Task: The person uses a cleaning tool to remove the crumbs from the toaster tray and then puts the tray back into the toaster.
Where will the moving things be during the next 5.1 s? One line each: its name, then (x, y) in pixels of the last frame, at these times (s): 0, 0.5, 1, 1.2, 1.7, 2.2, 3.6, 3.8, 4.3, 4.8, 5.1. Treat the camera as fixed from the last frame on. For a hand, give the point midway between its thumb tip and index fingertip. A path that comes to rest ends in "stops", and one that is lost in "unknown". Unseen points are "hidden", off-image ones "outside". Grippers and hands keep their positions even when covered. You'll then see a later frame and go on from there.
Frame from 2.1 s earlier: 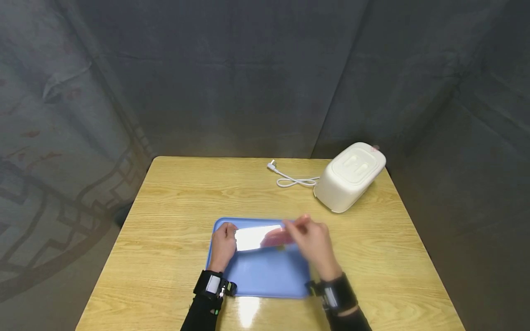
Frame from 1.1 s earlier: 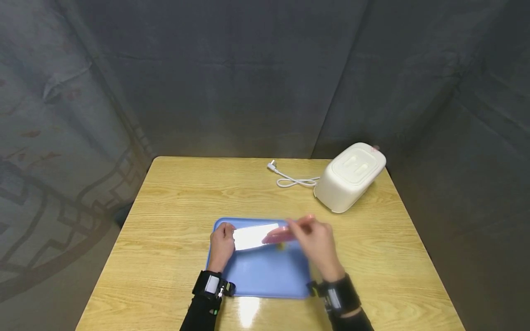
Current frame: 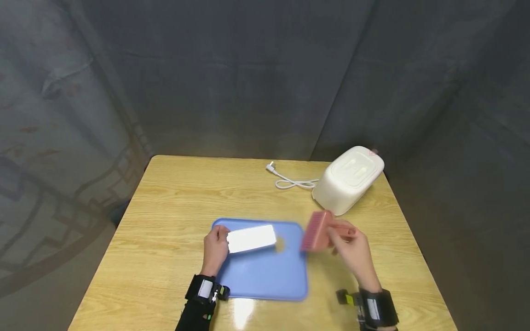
shiny metal crumb tray: (251, 239) (253, 239) (252, 238) (252, 238) (252, 237) (253, 238) (252, 238) (253, 240) (254, 239) (259, 240) (263, 240)
pink hand brush: (323, 230) (349, 231) (360, 235) (359, 238) (360, 239) (357, 242) (364, 242) stops
left hand: (227, 232) (229, 232) (228, 232) (228, 232) (228, 232) (228, 232) (227, 233) (228, 234) (228, 233) (235, 233) (239, 233)
right hand: (333, 228) (362, 233) (374, 240) (375, 245) (378, 254) (370, 269) (352, 241) (338, 228) (324, 220) (344, 191) (350, 176)

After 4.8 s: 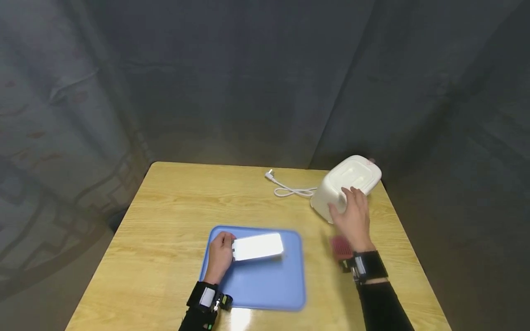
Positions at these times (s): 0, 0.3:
right hand: (342, 198) (347, 184)

